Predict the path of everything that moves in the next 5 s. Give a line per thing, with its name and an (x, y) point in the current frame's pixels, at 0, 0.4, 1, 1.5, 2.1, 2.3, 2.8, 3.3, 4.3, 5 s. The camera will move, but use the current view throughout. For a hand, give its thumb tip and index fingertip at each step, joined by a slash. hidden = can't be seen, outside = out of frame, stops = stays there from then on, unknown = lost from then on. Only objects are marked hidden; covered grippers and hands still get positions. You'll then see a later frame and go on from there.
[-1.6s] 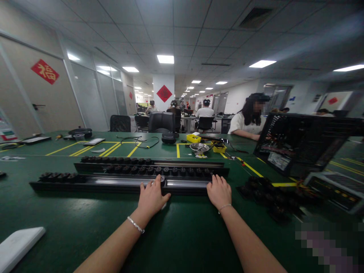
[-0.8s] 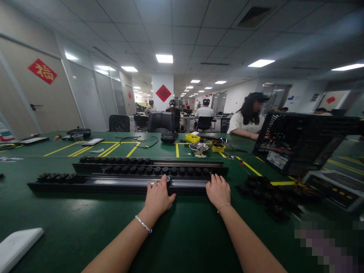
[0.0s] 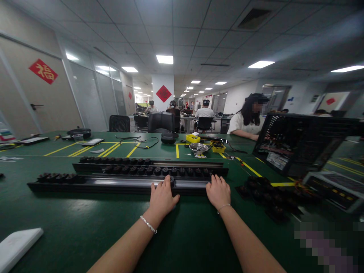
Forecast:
black roller wheel: (171, 180) (174, 181) (179, 180) (182, 181) (184, 181) (184, 181) (185, 181) (189, 182) (194, 183) (198, 183)
left hand: (178, 194)/(169, 176) (180, 195)/(171, 175) (185, 195)/(176, 176) (189, 197)/(181, 176) (185, 197)/(181, 177) (185, 198)/(181, 177) (183, 197)/(181, 177) (183, 197)/(183, 183) (185, 198)/(187, 185) (185, 198)/(187, 185)
right hand: (210, 183)/(212, 176) (210, 183)/(213, 176) (210, 183)/(213, 176) (210, 184)/(212, 175) (190, 195)/(183, 188) (191, 194)/(184, 187) (192, 193)/(186, 187) (198, 192)/(192, 188) (193, 183)/(191, 179) (197, 182)/(196, 181)

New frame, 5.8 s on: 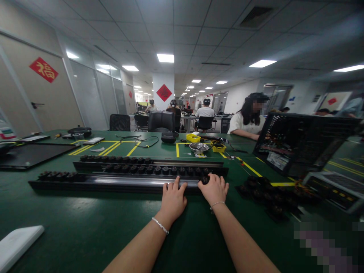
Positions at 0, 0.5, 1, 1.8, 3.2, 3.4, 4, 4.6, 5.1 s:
black roller wheel: (205, 180) (208, 180) (212, 179) (220, 180) (234, 182) (233, 183) hidden hidden hidden
left hand: (184, 197)/(187, 184) (184, 197)/(187, 184) (185, 197)/(187, 184) (184, 197)/(186, 184) (184, 197)/(186, 184) (184, 197)/(186, 184) (161, 178)/(158, 166) (94, 175)/(82, 167) (89, 176)/(74, 171)
right hand: (202, 182)/(208, 175) (206, 181)/(210, 175) (209, 182)/(216, 175) (216, 182)/(221, 178) (230, 184)/(232, 180) (231, 186)/(232, 178) (235, 189)/(234, 184) (237, 185)/(234, 181) (218, 182)/(218, 176)

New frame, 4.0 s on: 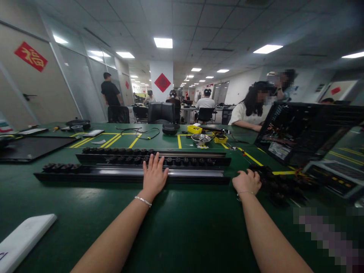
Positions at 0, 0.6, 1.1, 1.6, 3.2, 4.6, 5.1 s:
left hand: (166, 168)/(163, 157) (99, 166)/(86, 159) (94, 167)/(78, 163) (94, 167)/(79, 163) (95, 168)/(91, 165) (98, 167)/(91, 167) (99, 168)/(93, 168)
right hand: (238, 178)/(237, 173) (240, 174)/(237, 171) (221, 172)/(221, 166) stops

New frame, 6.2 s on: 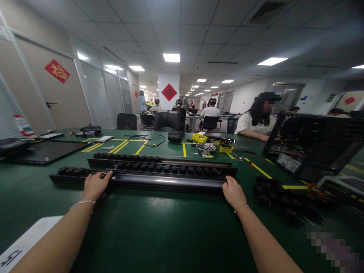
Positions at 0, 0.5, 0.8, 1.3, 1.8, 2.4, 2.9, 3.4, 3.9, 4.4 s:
black roller wheel: (104, 175) (105, 175) (105, 175) (108, 176) (109, 176) (113, 177) (114, 177) (118, 177) (122, 176) (124, 177)
left hand: (112, 172)/(105, 175) (112, 172)/(105, 175) (112, 172)/(106, 174) (115, 172)/(108, 175) (116, 172)/(109, 175) (118, 174)/(109, 173) (118, 175)/(114, 174) unknown

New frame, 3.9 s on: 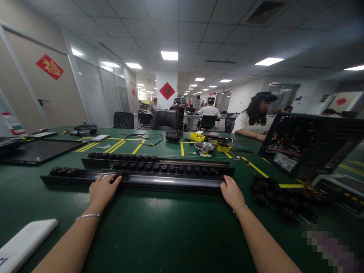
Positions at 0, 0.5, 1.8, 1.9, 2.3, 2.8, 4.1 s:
black roller wheel: (118, 177) (120, 177) (125, 177) (126, 177) (127, 177) (131, 176) (133, 177)
left hand: (120, 177)/(115, 176) (123, 177)/(118, 175) (125, 177)/(122, 175) (125, 177)/(122, 175) (125, 177)/(123, 176) (127, 179)/(125, 177) (128, 180)/(128, 177)

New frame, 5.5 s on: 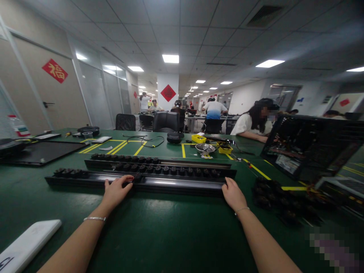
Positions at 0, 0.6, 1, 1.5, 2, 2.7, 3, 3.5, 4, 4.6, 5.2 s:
black roller wheel: (138, 178) (138, 179) (139, 179) (141, 179) (145, 179) (147, 180) (147, 179) (148, 179) (150, 180) (151, 179) (153, 180)
left hand: (131, 183)/(133, 179) (133, 184)/(134, 179) (134, 185)/(135, 178) (135, 185)/(137, 178) (138, 186)/(140, 178) (141, 187)/(142, 179) (142, 187)/(143, 179) (144, 188)/(144, 179) (145, 189)/(146, 179) (147, 190)/(147, 179) (148, 190)/(149, 180)

